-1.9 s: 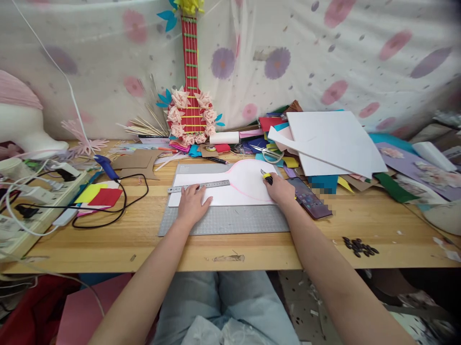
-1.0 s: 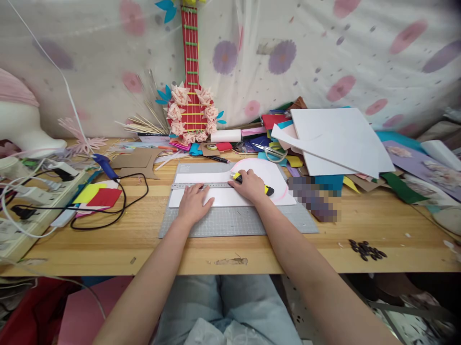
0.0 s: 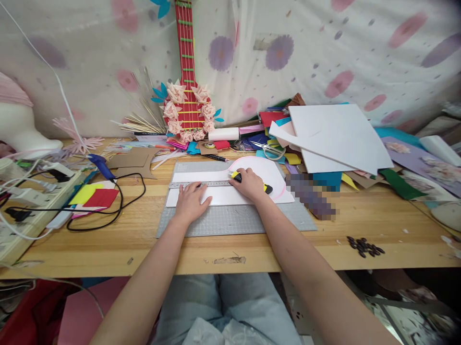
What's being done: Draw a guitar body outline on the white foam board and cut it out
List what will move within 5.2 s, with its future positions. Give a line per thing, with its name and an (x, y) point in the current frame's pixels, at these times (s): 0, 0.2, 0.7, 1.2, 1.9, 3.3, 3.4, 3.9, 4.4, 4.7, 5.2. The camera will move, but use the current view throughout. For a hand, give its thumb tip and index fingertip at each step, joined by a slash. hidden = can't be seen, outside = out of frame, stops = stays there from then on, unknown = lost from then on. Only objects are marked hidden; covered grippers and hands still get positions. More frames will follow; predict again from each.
yellow and black utility knife: (248, 181) (248, 181) (248, 181) (248, 182) (247, 168) (244, 179) (244, 179) (192, 175) (182, 177) stops
right hand: (231, 180)/(237, 172) (231, 180)/(238, 172) (230, 180)/(238, 171) (230, 180)/(238, 171) (238, 171)/(245, 166) (228, 178)/(236, 173) (228, 176)/(237, 171) (189, 177)/(188, 175) (184, 180)/(177, 177) (185, 180)/(178, 179) (189, 179)/(179, 179)

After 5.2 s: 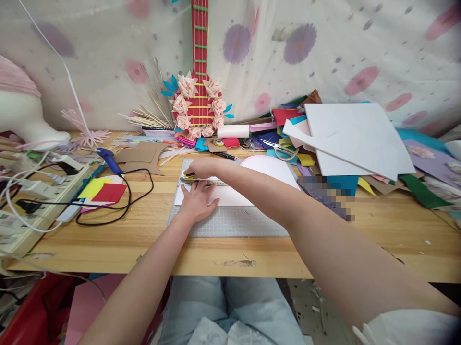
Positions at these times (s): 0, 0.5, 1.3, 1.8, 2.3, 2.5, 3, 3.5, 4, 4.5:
yellow and black utility knife: (191, 176) (198, 176) (208, 176) (218, 176) (226, 175) (230, 175) (239, 176) (242, 175) (244, 174) (227, 162)
right hand: (198, 176)/(187, 177) (205, 176)/(192, 175) (215, 177)/(201, 175) (223, 176)/(211, 175) (232, 176)/(220, 174) (236, 177)/(223, 175) (244, 179)/(232, 176) (251, 176)/(235, 175) (250, 176)/(237, 176) (229, 169)/(218, 163)

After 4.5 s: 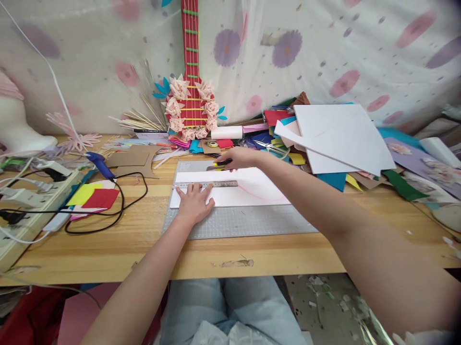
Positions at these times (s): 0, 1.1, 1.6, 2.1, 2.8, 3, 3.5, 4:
metal ruler: (205, 184) (205, 185) (206, 184) (206, 184) (207, 193) (201, 202) (157, 206) (155, 200)
yellow and black utility knife: (222, 164) (187, 178) (213, 177) (235, 175) (248, 170) (262, 170) (262, 174) (233, 175)
left hand: (212, 199)/(212, 185) (211, 199)/(212, 185) (211, 198)/(212, 185) (211, 198)/(212, 185) (205, 193)/(204, 190) (192, 190)/(188, 189) (159, 187)/(159, 171) (215, 194)/(200, 172)
right hand: (224, 171)/(213, 164) (195, 179)/(187, 180) (217, 179)/(207, 177) (240, 178)/(229, 176) (249, 174)/(238, 168) (261, 173)/(254, 165) (258, 173)/(250, 165) (232, 178)/(229, 174)

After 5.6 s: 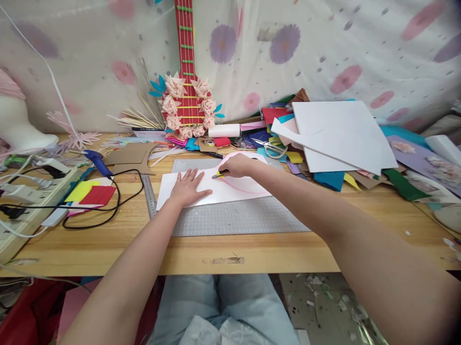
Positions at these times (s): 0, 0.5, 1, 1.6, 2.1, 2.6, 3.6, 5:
white foam board with pink outline: (218, 185) (218, 185) (218, 185) (218, 185) (218, 185) (218, 185) (218, 185) (204, 179)
yellow and black utility knife: (224, 172) (225, 173) (224, 174) (227, 175) (229, 178) (235, 182) (249, 189) (232, 190)

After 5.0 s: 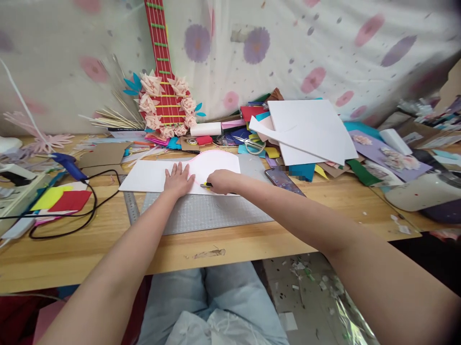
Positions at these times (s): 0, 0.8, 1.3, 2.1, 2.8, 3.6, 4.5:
yellow and black utility knife: (214, 186) (220, 189) (226, 189) (231, 186) (237, 184) (219, 190) (225, 187)
right hand: (213, 189)/(215, 188) (218, 191)/(222, 192) (224, 193)/(228, 193) (233, 190)/(231, 190) (241, 187)/(238, 188) (220, 194)/(219, 192) (228, 190)/(226, 191)

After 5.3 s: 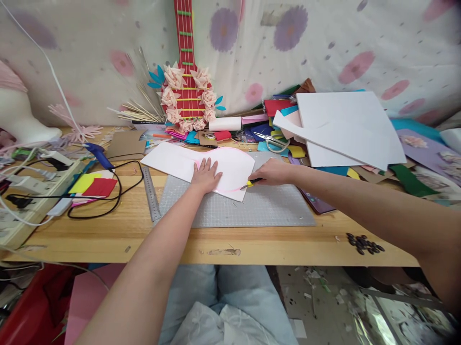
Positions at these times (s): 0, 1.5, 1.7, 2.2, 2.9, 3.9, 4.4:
white foam board with pink outline: (205, 168) (205, 168) (204, 170) (204, 162) (209, 143) (210, 171) (212, 177)
yellow and black utility knife: (254, 182) (290, 167) stops
right hand: (257, 183)/(250, 183) (248, 155)/(249, 151) (239, 154)/(243, 152) (253, 140)/(252, 149) (254, 151)/(253, 157) (250, 159)/(252, 164) (247, 162)/(249, 165)

